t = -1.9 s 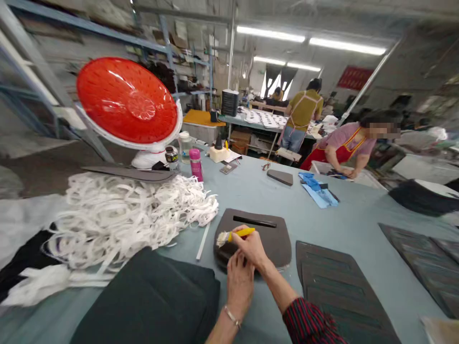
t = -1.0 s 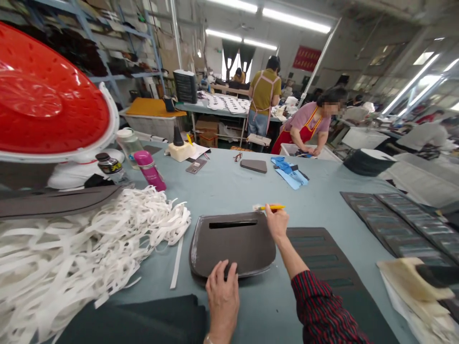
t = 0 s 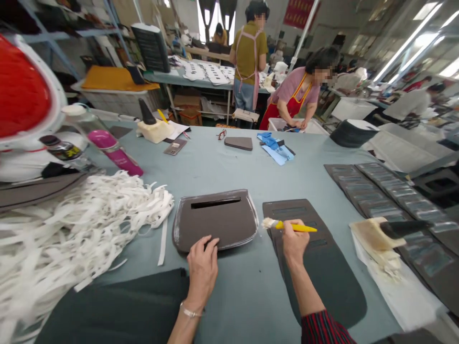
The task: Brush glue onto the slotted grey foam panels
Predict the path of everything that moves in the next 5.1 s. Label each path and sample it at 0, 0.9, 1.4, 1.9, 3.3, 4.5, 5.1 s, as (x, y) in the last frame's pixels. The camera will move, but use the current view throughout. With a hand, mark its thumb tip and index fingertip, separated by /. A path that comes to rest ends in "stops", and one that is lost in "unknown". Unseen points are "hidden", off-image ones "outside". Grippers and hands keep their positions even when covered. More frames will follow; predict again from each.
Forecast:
yellow-handled glue brush: (288, 226) (262, 227) (230, 229) (243, 203) (268, 211) hidden (414, 279)
slotted grey foam panel: (216, 221) (216, 220) (215, 218) (214, 220) (235, 208) hidden (368, 239)
left hand: (214, 248)/(217, 238) (184, 228)/(189, 222) (191, 230)/(192, 223) (208, 236)/(205, 225) (249, 219)/(247, 215) unknown
right hand: (283, 224)/(281, 228) (257, 228)/(258, 226) (225, 224)/(228, 230) (237, 200)/(237, 204) (267, 214)/(261, 212) unknown

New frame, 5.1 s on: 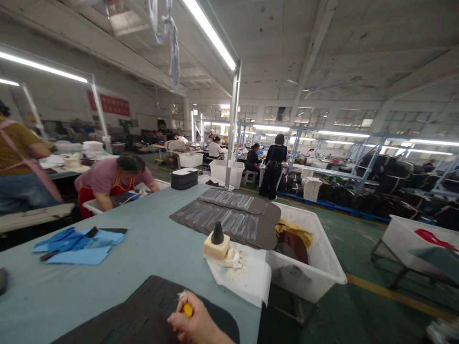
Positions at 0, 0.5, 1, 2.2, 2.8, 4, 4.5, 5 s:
yellow-handled glue brush: (186, 305) (233, 297) (226, 298) (222, 299) (221, 298) (221, 298) (220, 297) (204, 296)
slotted grey foam panel: (115, 329) outside outside outside outside outside stops
right hand: (167, 320)/(180, 312) (224, 311)/(228, 306) (219, 308)/(222, 308) (216, 311)/(219, 308) (216, 310)/(219, 309) (217, 310)/(218, 309) (216, 311)/(217, 307) (206, 310)/(201, 315)

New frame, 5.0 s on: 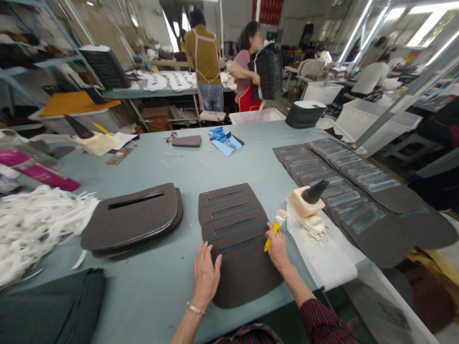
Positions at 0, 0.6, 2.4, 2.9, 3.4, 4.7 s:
yellow-handled glue brush: (275, 230) (260, 206) (268, 188) (266, 193) (264, 198) (259, 174)
slotted grey foam panel: (242, 268) (239, 255) (239, 227) stops
left hand: (218, 257)/(211, 246) (220, 229)/(209, 217) unknown
right hand: (271, 239)/(266, 238) (257, 213)/(253, 213) (260, 195)/(252, 192) unknown

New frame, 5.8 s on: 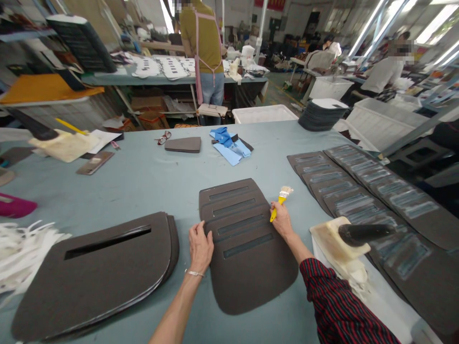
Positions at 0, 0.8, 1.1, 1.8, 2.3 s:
yellow-handled glue brush: (280, 203) (279, 206) (279, 215) (278, 198) (275, 199)
left hand: (209, 232)/(205, 222) (211, 235)/(205, 226) (218, 249)/(212, 237) (208, 231)/(200, 227) (210, 229)/(202, 224)
right hand: (274, 211)/(270, 208) (271, 214)/(270, 208) (275, 226)/(273, 223) (267, 207)/(269, 204) (267, 209)/(269, 205)

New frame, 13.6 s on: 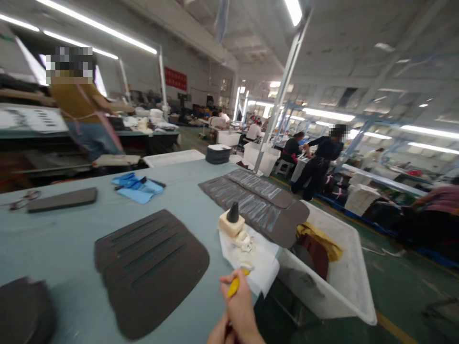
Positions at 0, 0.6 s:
yellow-handled glue brush: (237, 281) (266, 255)
left hand: (240, 296)/(238, 297) outside
right hand: (221, 284)/(222, 286) (264, 250)/(260, 251)

